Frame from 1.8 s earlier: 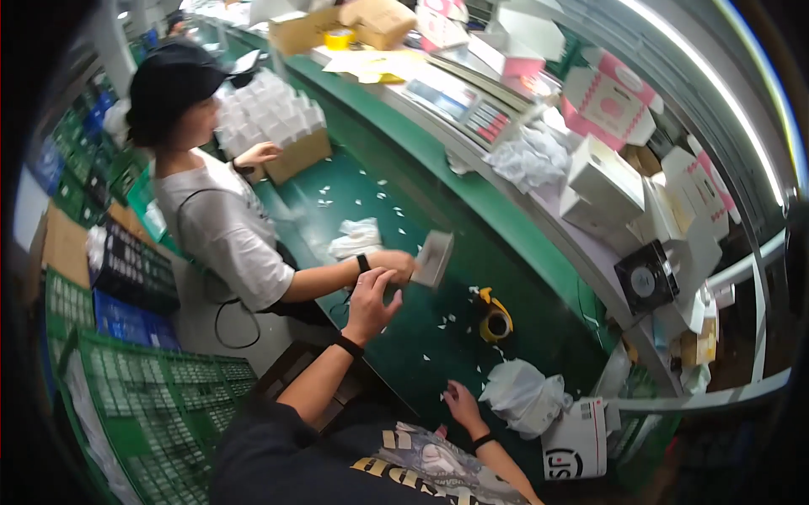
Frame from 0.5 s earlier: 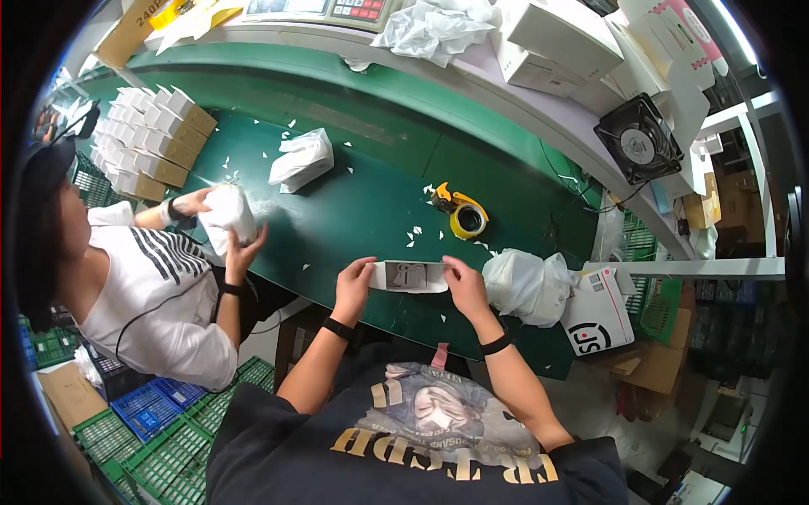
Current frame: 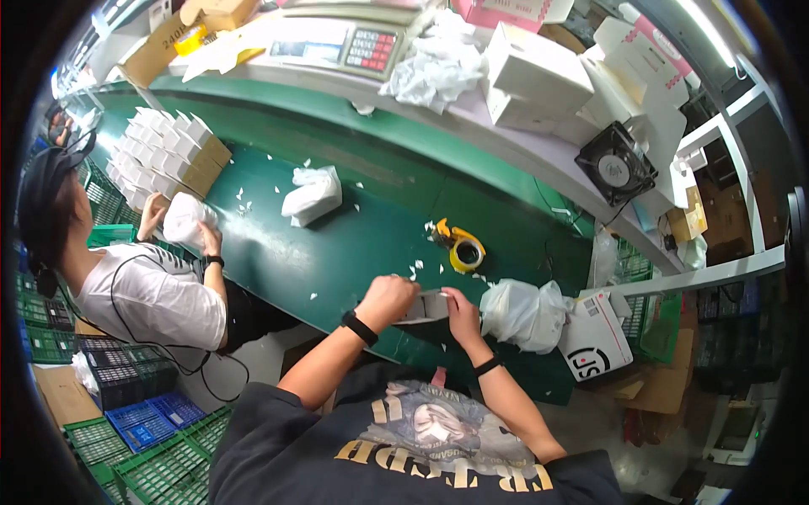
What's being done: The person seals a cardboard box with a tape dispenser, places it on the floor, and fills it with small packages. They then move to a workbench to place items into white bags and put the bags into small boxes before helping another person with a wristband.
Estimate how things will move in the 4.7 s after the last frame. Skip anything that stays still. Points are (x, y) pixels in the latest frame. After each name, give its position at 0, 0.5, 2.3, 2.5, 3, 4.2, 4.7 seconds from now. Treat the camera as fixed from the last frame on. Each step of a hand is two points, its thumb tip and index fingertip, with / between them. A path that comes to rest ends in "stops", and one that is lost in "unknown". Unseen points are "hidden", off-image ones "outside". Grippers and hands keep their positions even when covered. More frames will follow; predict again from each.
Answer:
item in white bag: hidden hidden (525, 372) (494, 367) (484, 357) (461, 351) (473, 353)
left hand: (407, 291)/(409, 285) (412, 294)/(411, 291) (528, 369)/(530, 352) (487, 363)/(484, 357) (465, 361)/(465, 355) (443, 346)/(432, 339) (461, 368)/(467, 345)
right hand: (451, 295)/(447, 288) (450, 304)/(447, 297) (536, 369)/(539, 364) (506, 369)/(513, 361) (495, 368)/(501, 357) (477, 342)/(481, 337) (481, 342)/(494, 330)

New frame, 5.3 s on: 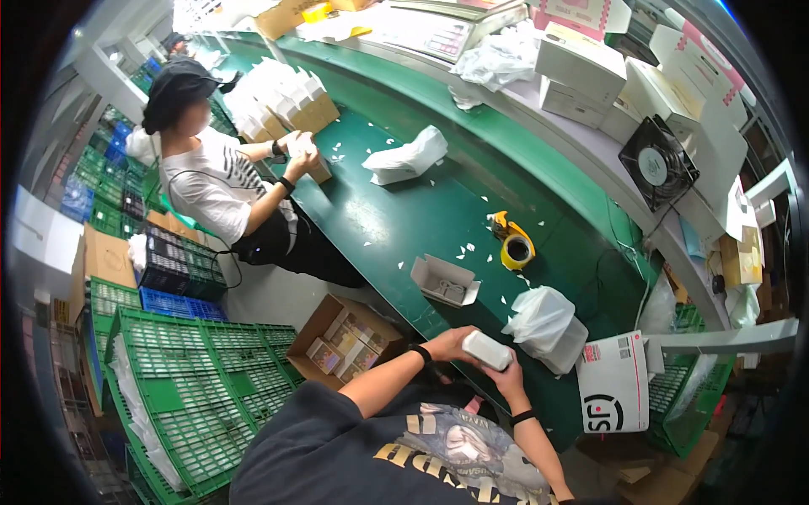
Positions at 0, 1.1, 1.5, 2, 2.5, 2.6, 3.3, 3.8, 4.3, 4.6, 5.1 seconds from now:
item in white bag: (487, 350) (452, 297) (450, 283) (445, 281) (434, 278) (434, 277) (432, 276) (446, 280) hidden hidden hidden
left hand: (472, 361)/(481, 335) (430, 293)/(435, 284) (434, 297)/(432, 279) (430, 301)/(431, 271) (421, 280)/(416, 256) (415, 275)/(410, 260) (418, 275)/(415, 269) (431, 254)/(432, 262) (428, 286)/(433, 268) (429, 281)/(436, 261) (432, 291)/(445, 269)
right hand: (482, 365)/(495, 346) (473, 279)/(461, 287) (460, 292)/(477, 278) (436, 301)/(461, 276) (436, 294)/(447, 275) (430, 298)/(433, 279) (444, 296)/(445, 277) (472, 282)/(476, 275) (459, 294)/(465, 273) (458, 288)/(461, 265) (451, 295)/(451, 269)

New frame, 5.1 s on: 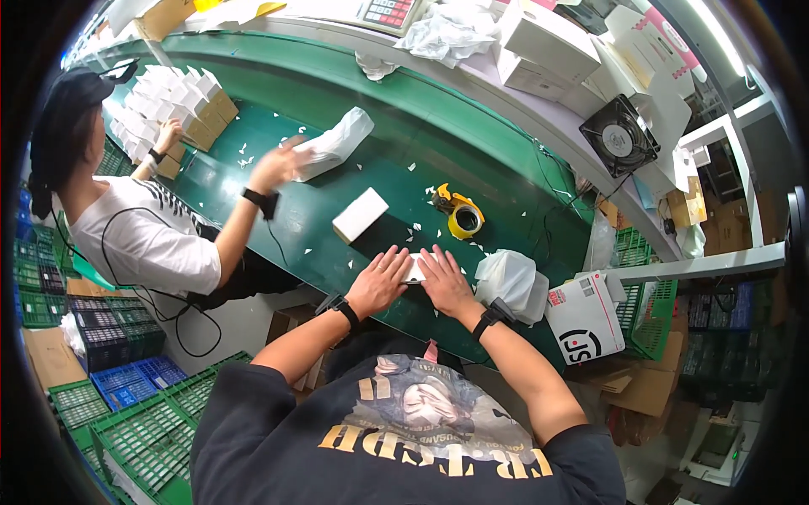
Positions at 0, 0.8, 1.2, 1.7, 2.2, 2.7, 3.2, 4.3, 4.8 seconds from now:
small white and tan box: (415, 269) (414, 265) (420, 267) (420, 266) (412, 255) (423, 269) (405, 252) (376, 237) (376, 237)
left hand: (403, 284)/(412, 259) (408, 289)/(407, 255) (411, 291)/(412, 257) (413, 292)/(412, 256) (419, 275)/(407, 253) (359, 223)/(338, 196) (394, 269)/(402, 230) (280, 117)/(258, 111) (224, 98)/(207, 95)
right hand: (424, 283)/(419, 258) (427, 280)/(428, 281) (420, 277)/(414, 286) (421, 280)/(423, 294) (453, 304)/(452, 304) (425, 291)/(437, 269) (413, 279)/(416, 253) unknown

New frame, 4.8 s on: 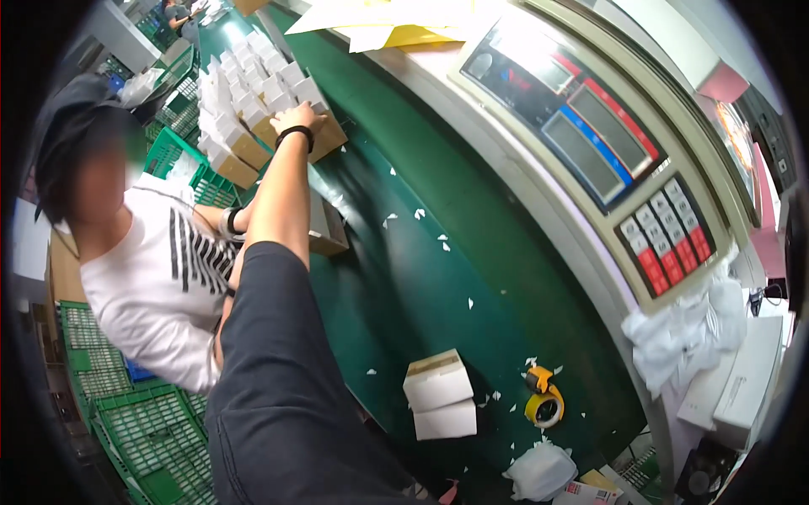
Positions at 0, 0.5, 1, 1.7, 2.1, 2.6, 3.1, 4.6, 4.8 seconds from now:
small white and tan box: (301, 126) (322, 134) (382, 206) (419, 264) (535, 378) (493, 444) (452, 466) (470, 480) (470, 480)
small white and tan box: (321, 119) (344, 113) (415, 186) (462, 251) (565, 393) (522, 455) (524, 428) stops
item in white bag: (540, 471) (540, 471) (540, 471) (540, 471) (540, 471) (540, 471) (540, 471) (540, 471) (535, 452)
left hand: (323, 119)/(303, 106) (330, 114)/(328, 116) (396, 190)/(389, 191) (429, 267)/(419, 266) (516, 417)/(515, 415) (478, 468)/(480, 465) (454, 487)/(486, 485) (423, 485)/(423, 474) outside
right hand: outside outside/(537, 498) outside outside outside (520, 467)/(537, 450) (544, 433)/(549, 421) (552, 479)/(555, 474) (544, 450)/(554, 444)

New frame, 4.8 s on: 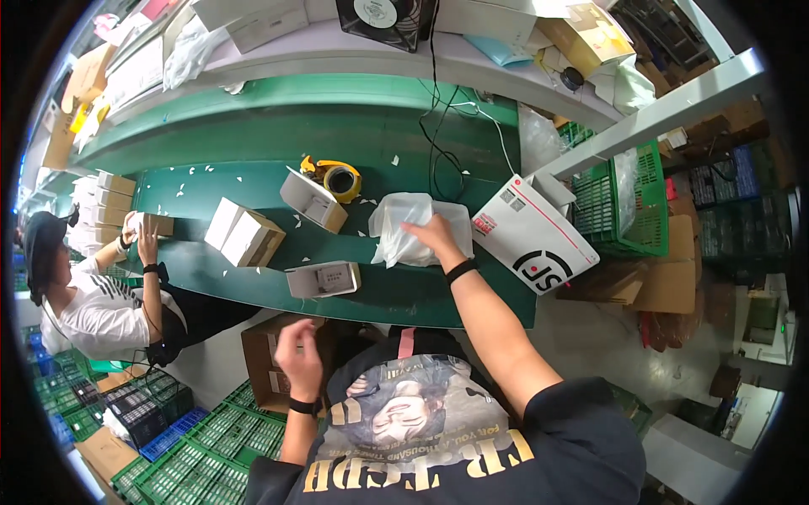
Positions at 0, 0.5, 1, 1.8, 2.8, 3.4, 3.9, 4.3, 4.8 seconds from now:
item in white bag: (403, 229) (401, 221) (420, 288) (406, 291) (417, 296) (417, 295) (428, 293) (416, 278) (423, 286)
left hand: (306, 327)/(306, 319) (406, 237)/(384, 226) (396, 295)/(388, 281) (377, 306)/(376, 297) (380, 317)/(374, 317) (376, 312)/(371, 311) (394, 310)/(375, 281) (401, 285)/(398, 283) (417, 305)/(417, 278)
right hand: (408, 219)/(428, 213) (406, 216)/(421, 223) (432, 307)/(437, 272) (426, 311)/(419, 276) (467, 294)/(470, 290) (463, 306)/(472, 300) (466, 300)/(468, 269) (436, 284)/(434, 270) (438, 270)/(446, 249)

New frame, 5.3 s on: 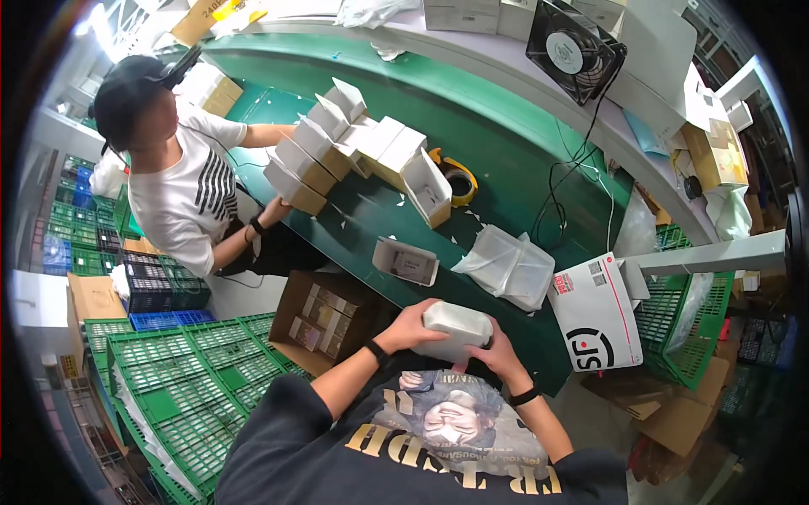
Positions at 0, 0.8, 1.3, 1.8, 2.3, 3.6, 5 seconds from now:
item in white bag: (456, 330) (421, 282) (415, 261) (410, 261) (408, 261) (403, 265) hidden
left hand: (446, 335)/(445, 305) (398, 266)/(407, 262) (401, 260)/(388, 255) (393, 285)/(396, 266) (392, 282)/(394, 258) (376, 215)/(375, 210) (402, 277)/(408, 250)
right hand: (467, 342)/(474, 315) (445, 262)/(442, 274) (437, 258)/(433, 264) (408, 286)/(418, 261) (409, 278)/(426, 254) (419, 278)/(418, 268) (430, 275)/(422, 256)

